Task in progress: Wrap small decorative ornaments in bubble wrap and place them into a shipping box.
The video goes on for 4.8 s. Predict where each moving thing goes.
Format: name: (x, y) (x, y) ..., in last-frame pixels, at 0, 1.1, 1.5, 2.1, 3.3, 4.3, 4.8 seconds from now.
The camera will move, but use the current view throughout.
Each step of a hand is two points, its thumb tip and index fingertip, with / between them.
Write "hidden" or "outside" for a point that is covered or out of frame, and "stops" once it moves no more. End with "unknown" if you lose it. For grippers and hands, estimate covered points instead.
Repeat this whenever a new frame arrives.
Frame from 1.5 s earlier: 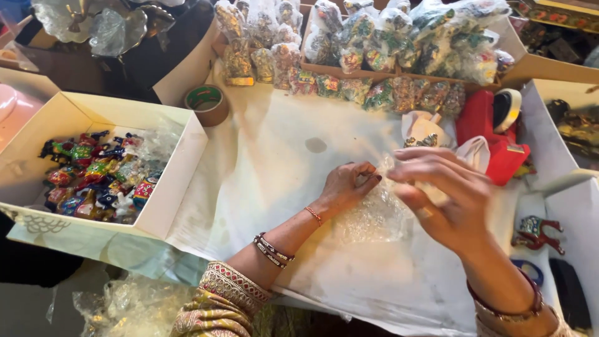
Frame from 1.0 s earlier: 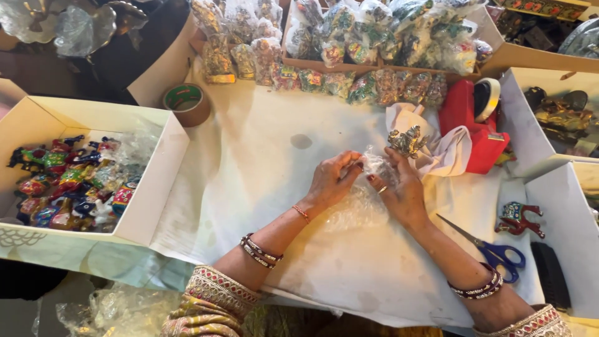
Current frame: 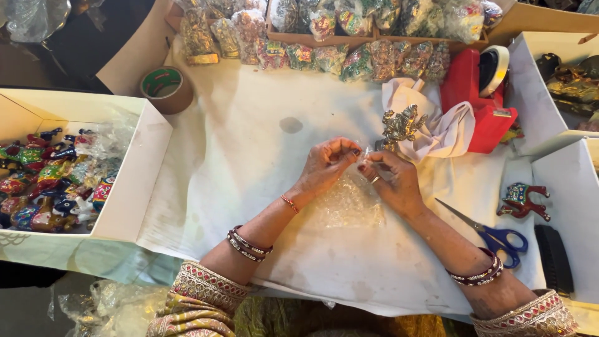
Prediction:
clear bubble wrap sheet: (352, 197) (356, 203) (355, 204) (353, 197) (355, 195) (351, 167) (378, 168)
left hand: (355, 154)/(358, 152) (363, 167)/(366, 161) (363, 175)/(368, 170) (299, 126)/(303, 122) (282, 129)/(268, 107) (340, 132)/(339, 132) (351, 159)/(350, 152)
right hand: (362, 168)/(367, 161) (375, 159)/(372, 163) (374, 159)/(371, 163) (375, 158)/(373, 162) (373, 160)/(371, 164) (386, 156)/(385, 139) (412, 140)/(406, 144)

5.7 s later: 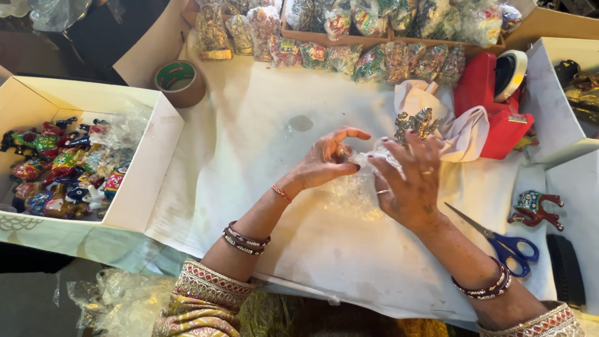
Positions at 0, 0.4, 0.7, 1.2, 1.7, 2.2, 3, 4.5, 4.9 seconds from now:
clear bubble wrap sheet: (363, 183) (366, 177) (366, 170) (366, 183) (364, 185) (361, 185) (357, 187) (321, 137) (347, 141)
left hand: (357, 171)/(368, 139) (355, 152)/(350, 113) (344, 129)/(337, 147) (366, 160)/(361, 156) (369, 162)/(364, 151) (368, 155)/(366, 148) (365, 153)/(363, 156) (317, 110)/(322, 112) (352, 156)/(362, 134)
right hand: (379, 170)/(379, 153) (383, 162)/(388, 155) (392, 156)/(399, 151) (375, 168)/(389, 146) (384, 161)/(388, 156) (383, 164)/(387, 156) (374, 172)/(374, 167) (368, 187)/(383, 173) (370, 166)/(384, 145)

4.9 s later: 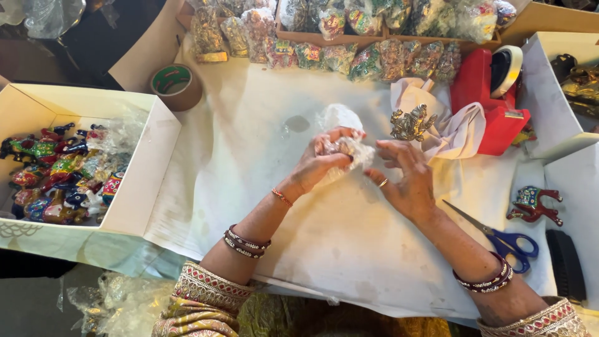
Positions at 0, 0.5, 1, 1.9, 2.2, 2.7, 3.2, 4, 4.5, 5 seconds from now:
clear bubble wrap sheet: (343, 142) (354, 173) (345, 183) (338, 187) (341, 184) (366, 167) (358, 150) (357, 152) (375, 139) (369, 140)
crumpled clear plastic scrap: hidden (341, 103) (305, 134) (220, 123) (184, 103) stops
left hand: (348, 157)/(358, 135) (359, 167)/(369, 128) (343, 136)/(354, 141) (226, 95)/(251, 95) (240, 96)/(275, 91) (359, 161)/(364, 162) (340, 134)/(353, 153) (319, 118)/(327, 129) (348, 155)/(352, 132) (319, 122)/(325, 118)
right hand: (367, 167)/(380, 145) (390, 158)/(384, 162) (366, 175)/(370, 169) (365, 179)/(366, 173) (368, 172)/(370, 170) (400, 151)/(396, 153) (391, 158)/(396, 131) (388, 153)/(384, 159) (412, 143)/(405, 150) (413, 147)/(397, 154)

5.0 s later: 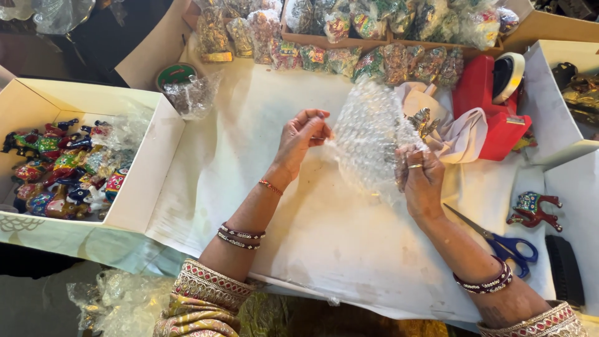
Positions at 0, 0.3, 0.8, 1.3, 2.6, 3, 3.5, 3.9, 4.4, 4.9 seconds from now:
clear bubble wrap sheet: (373, 140) (360, 166) (357, 153) (332, 136) (317, 172) (319, 171) (321, 172) (321, 171) (329, 175) (327, 170)
brass deity figurine: (418, 125) (418, 125) (418, 125) (418, 125) (402, 136) (407, 129) (448, 116) stops
red painted camel figurine: (533, 210) (533, 210) (533, 210) (533, 210) (533, 210) (533, 210) (533, 210) (533, 210) (523, 211) (409, 162)
pale pink cloth: (446, 125) (446, 125) (446, 125) (446, 125) (438, 123) (439, 121) (444, 119) (444, 141) stops
left hand: (323, 121)/(330, 118) (344, 151)/(356, 148) (310, 112)/(334, 111) (316, 119)/(334, 120) (336, 144)/(346, 150) (341, 146)/(349, 149) (342, 151)/(351, 153) (341, 153)/(352, 154) (350, 154)/(352, 155) (347, 162)/(353, 156)
right hand: (416, 149)/(400, 155) (393, 159)/(384, 162) (396, 153)/(389, 160) (387, 155)/(386, 160) (388, 159)/(403, 135) (389, 154)/(406, 143) (429, 143)/(445, 137) (428, 154)/(442, 137) (508, 207)/(524, 193) (399, 170)/(402, 154)

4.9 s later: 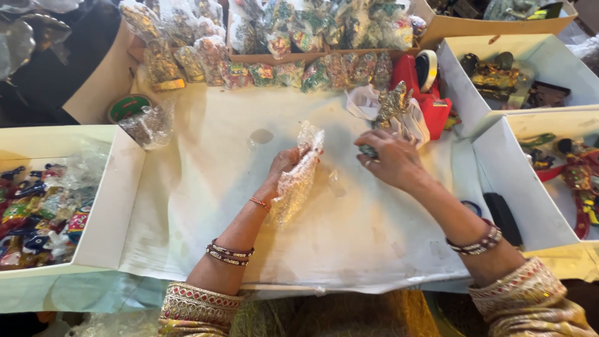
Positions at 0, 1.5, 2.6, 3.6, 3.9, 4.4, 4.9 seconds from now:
clear bubble wrap sheet: (299, 172) (299, 171) (308, 161) (308, 172) (309, 173) (307, 172) (323, 165)
red painted camel figurine: (369, 151) (369, 135) stops
left hand: (316, 161)/(319, 155) (310, 146)/(312, 152) (287, 150)/(293, 143) (229, 131)/(222, 115) (221, 142)/(219, 126) (223, 133)/(220, 128) (321, 158)/(310, 130)
right hand: (362, 159)/(362, 145) (336, 164)/(337, 162) (341, 159)/(339, 154) (341, 162)/(337, 155) (340, 162)/(337, 155) (340, 164)/(336, 156) (348, 152)/(346, 146)

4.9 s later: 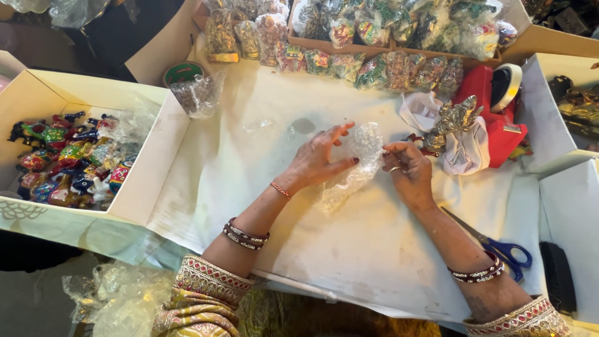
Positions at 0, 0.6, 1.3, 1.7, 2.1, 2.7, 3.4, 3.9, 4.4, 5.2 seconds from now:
clear bubble wrap sheet: (356, 167) (347, 181) (343, 163) (339, 153) (341, 155) (338, 157) (351, 143) (345, 141) (351, 157) (342, 164)
left hand: (355, 160)/(350, 128) (345, 154)/(348, 133) (321, 137)/(326, 124) (342, 171)/(347, 150) (350, 181)/(344, 148) (326, 150)/(326, 133) (335, 180)/(345, 169) (349, 163)/(343, 164) (353, 166)/(344, 175) (334, 173)/(333, 143)
right hand: (386, 158)/(385, 151) (364, 188)/(371, 163) (368, 173)/(369, 149) (385, 171)/(380, 164) (385, 164)/(382, 154) (356, 185)/(361, 160) (376, 172)/(375, 153) (352, 192)/(362, 158) (384, 164)/(381, 155) (349, 201)/(355, 155)

